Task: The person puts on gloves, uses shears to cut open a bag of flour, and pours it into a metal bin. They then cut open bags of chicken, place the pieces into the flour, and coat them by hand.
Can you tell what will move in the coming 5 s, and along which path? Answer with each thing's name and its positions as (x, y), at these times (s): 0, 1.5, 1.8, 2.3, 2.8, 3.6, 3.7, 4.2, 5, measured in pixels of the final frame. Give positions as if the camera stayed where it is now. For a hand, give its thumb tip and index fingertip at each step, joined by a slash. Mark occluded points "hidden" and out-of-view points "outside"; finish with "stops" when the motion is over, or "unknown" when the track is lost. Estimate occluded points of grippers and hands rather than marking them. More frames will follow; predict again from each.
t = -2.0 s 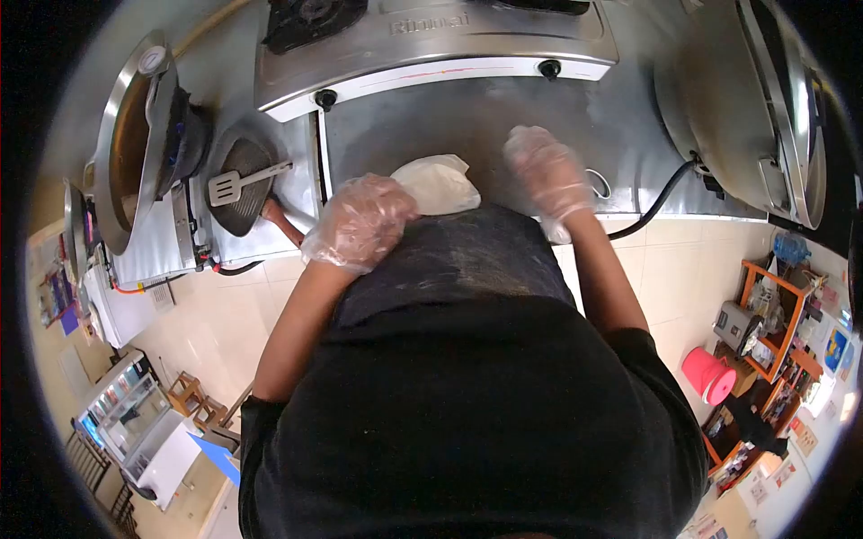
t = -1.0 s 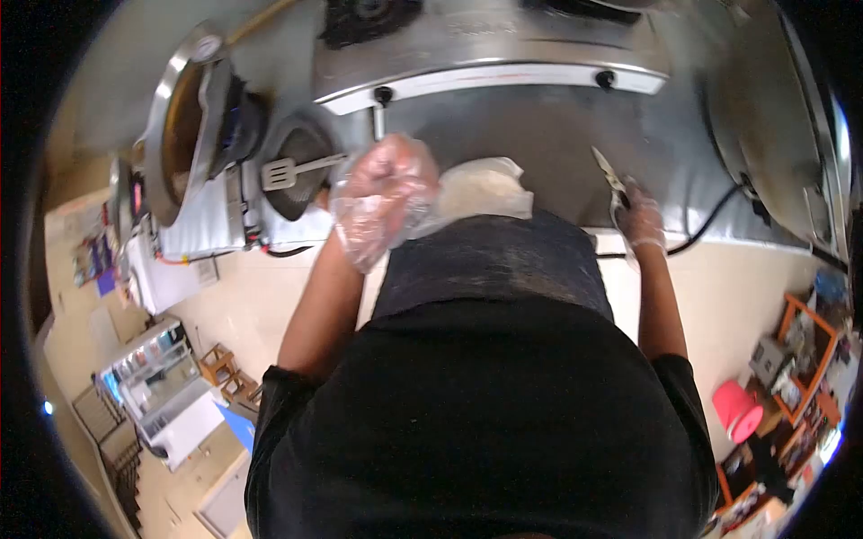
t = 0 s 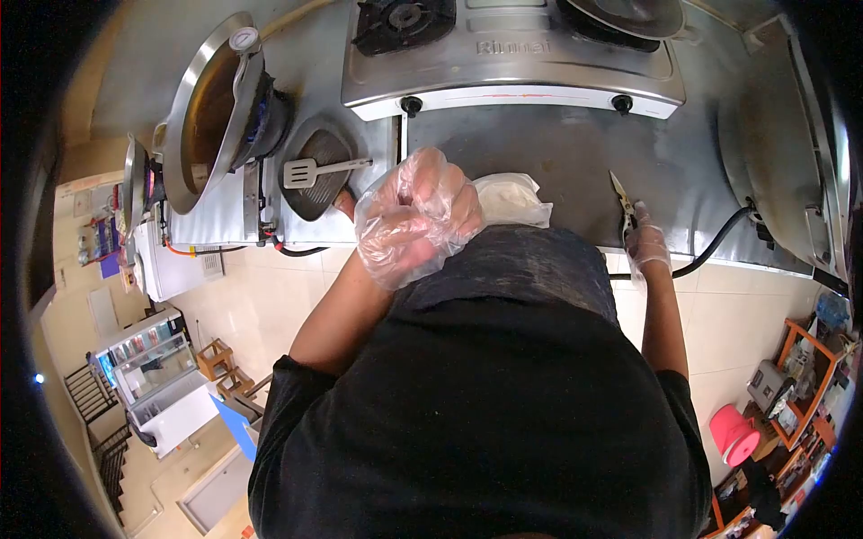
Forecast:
clear plastic flour bag: (510, 202) (507, 222) (501, 216) (493, 208) (493, 208) (541, 242) (563, 259) (552, 302) (373, 472)
metal kitchen shears: (628, 209) (517, 217) (483, 215) (629, 206) (630, 207) (630, 207) (630, 207) hidden hidden
clear plastic strip: hidden hidden (474, 182) (400, 163) (407, 231) (397, 215) (393, 228) (436, 384) (391, 498)
left hand: (418, 227)/(424, 188) (549, 199)/(545, 195) (501, 135)/(496, 131) (391, 139)/(385, 140) (438, 181)/(432, 160) (401, 161)/(413, 162) (391, 167)/(411, 168) (414, 340)/(411, 339) (432, 506)/(438, 506)
right hand: (634, 232)/(641, 209) (520, 230)/(515, 195) (502, 241)/(493, 206) (632, 233)/(648, 202) (530, 224)/(521, 207) (570, 269)/(574, 273) (587, 284)/(595, 296) (588, 333)/(592, 336) (363, 496)/(361, 495)

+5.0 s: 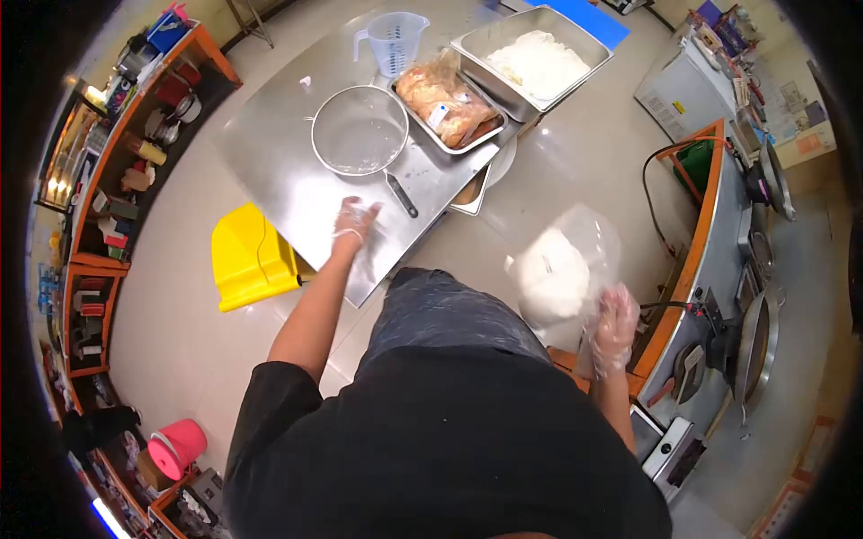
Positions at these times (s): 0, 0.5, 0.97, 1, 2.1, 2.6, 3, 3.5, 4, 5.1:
clear plastic flour bag: (562, 267) (542, 113) (567, 46) (558, 47) (574, 28) outside outside (679, 50) (707, 68) (716, 100)
clear plastic strip: (587, 348) (623, 164) hidden hidden hidden hidden hidden hidden hidden hidden
left hand: (379, 207)/(359, 202) (504, 133)/(526, 132) (551, 32)/(556, 36) (542, 31)/(543, 36) (558, 3)/(543, 4) outside outside (669, 27)/(661, 31) (696, 49)/(695, 53) (664, 57)/(659, 55)
right hand: (606, 299)/(604, 290) (602, 94)/(593, 102) (662, 69)/(655, 61) (657, 73)/(650, 65) (684, 103)/(679, 106) (673, 96)/(668, 100) (682, 101)/(679, 105) (712, 66)/(703, 66) (718, 79)/(720, 86) (720, 108)/(719, 111)

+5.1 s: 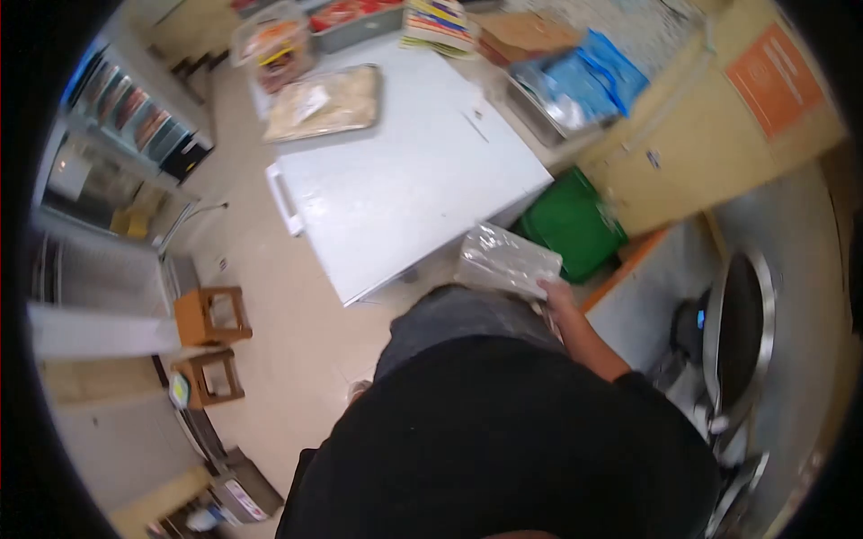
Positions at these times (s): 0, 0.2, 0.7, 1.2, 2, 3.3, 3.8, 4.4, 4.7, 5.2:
clear plastic flour bag: (508, 261) (516, 264) (563, 234) (568, 234) hidden hidden hidden hidden hidden hidden
long-handled mesh skimmer: (736, 396) (736, 396) (736, 396) (736, 396) (736, 396) (793, 352) (764, 327) (743, 334) (740, 355) (759, 381)
left hand: (374, 380)/(368, 383) (362, 353)/(356, 354) (357, 341)/(352, 342) (377, 331)/(372, 330) (472, 401)/(467, 398) (509, 376)/(502, 378) (442, 406)/(438, 405) (474, 381)/(468, 383) (468, 378)/(462, 378) (470, 398)/(464, 394)
right hand: (538, 279)/(538, 273) (537, 291)/(538, 286) (560, 261)/(558, 267) (509, 316)/(513, 309) (693, 477)/(687, 475) (762, 436)/(761, 428) (745, 423)/(746, 413) (739, 449)/(737, 438) (728, 482)/(730, 464) (714, 477)/(718, 464)

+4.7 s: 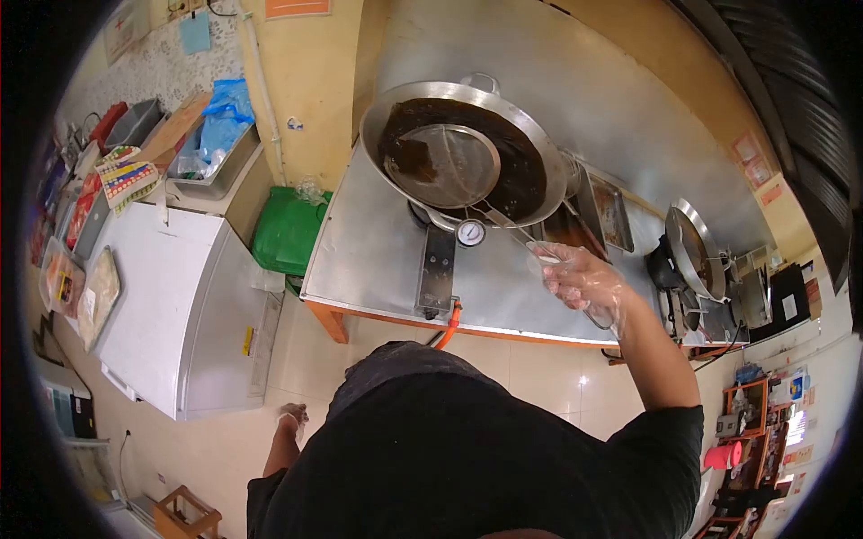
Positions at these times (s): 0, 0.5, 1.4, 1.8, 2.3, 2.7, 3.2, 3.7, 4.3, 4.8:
long-handled mesh skimmer: (444, 166) (526, 160) (543, 152) (627, 158) (591, 201) (615, 158) (530, 136) (454, 132) (459, 164) (567, 126)
left hand: (304, 409)/(303, 412) (313, 422)/(309, 423) (313, 413)/(309, 409) (310, 412)/(306, 410) (309, 412)/(303, 412) (309, 416)/(303, 417) (317, 389)/(317, 397) (316, 422)/(311, 424) (311, 405)/(312, 402) (314, 419)/(311, 415)
right hand: (546, 271)/(537, 252) (553, 283)/(553, 266) (573, 289)/(569, 275) (649, 253)/(648, 250) (627, 270)/(627, 269) (635, 262)/(636, 252) (583, 216)/(586, 215) (513, 203)/(505, 186) (574, 259)/(560, 248) (613, 223)/(619, 198)

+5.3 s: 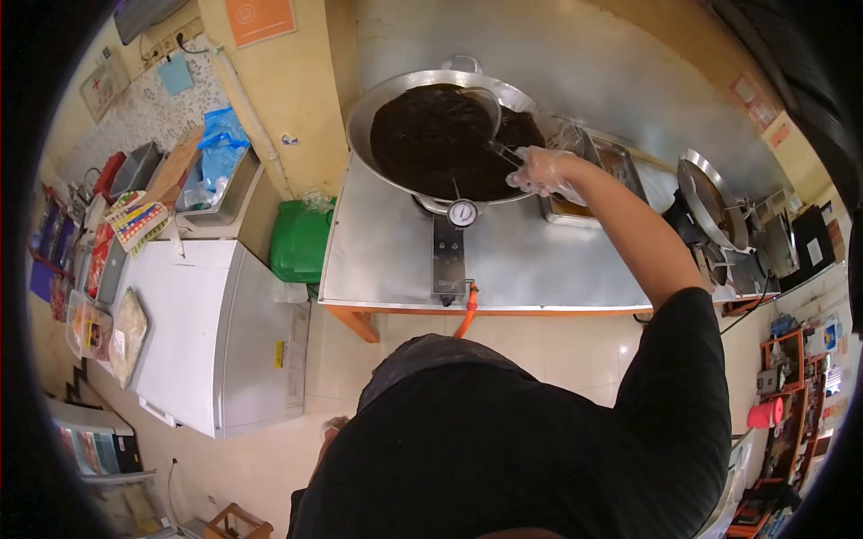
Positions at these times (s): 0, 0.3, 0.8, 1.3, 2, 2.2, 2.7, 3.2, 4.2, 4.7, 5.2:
long-handled mesh skimmer: (471, 116) (425, 121) (428, 146) (538, 98) (476, 145) (445, 141) (427, 108) (484, 84) (479, 146) (419, 116) (478, 84)
left hand: (351, 422)/(346, 419) (348, 417)/(344, 412) (347, 414)/(343, 410) (346, 412)/(346, 411) (355, 424)/(353, 425) (348, 419)/(347, 420) (342, 409)/(345, 414) (349, 419)/(346, 416) (349, 414)/(353, 419) (347, 397)/(352, 401) (346, 415)/(347, 414)
right hand: (515, 184)/(519, 163) (473, 177)/(475, 170) (538, 230)/(540, 192) (603, 201)/(620, 160) (540, 223)/(532, 182) (507, 213)/(500, 187) (469, 138)/(483, 141) (518, 130)/(528, 129) (558, 216)/(546, 203) (465, 155)/(467, 161) (495, 127)/(508, 133)

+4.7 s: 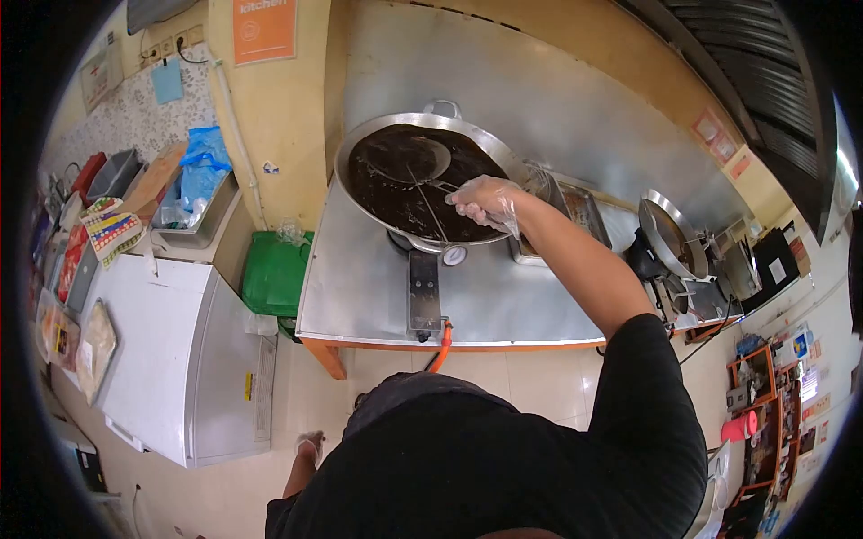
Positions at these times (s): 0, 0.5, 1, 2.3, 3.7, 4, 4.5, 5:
long-handled mesh skimmer: (409, 159) (463, 131) (514, 159) (563, 124) (536, 197) (536, 197) (536, 197) hidden
left hand: (321, 432)/(325, 435) (320, 450)/(320, 448) (326, 430)/(333, 434) (357, 410)/(361, 413) (427, 345)/(430, 351) (418, 336)/(428, 340) (432, 358)/(438, 365) (519, 392)/(516, 389)
right hand: (455, 199)/(455, 204) (479, 174)/(491, 179) (565, 255)/(565, 242) (617, 230)/(609, 225) (587, 347)/(577, 349) (578, 411)/(573, 414) (606, 420)/(602, 418) (675, 433)/(666, 436)

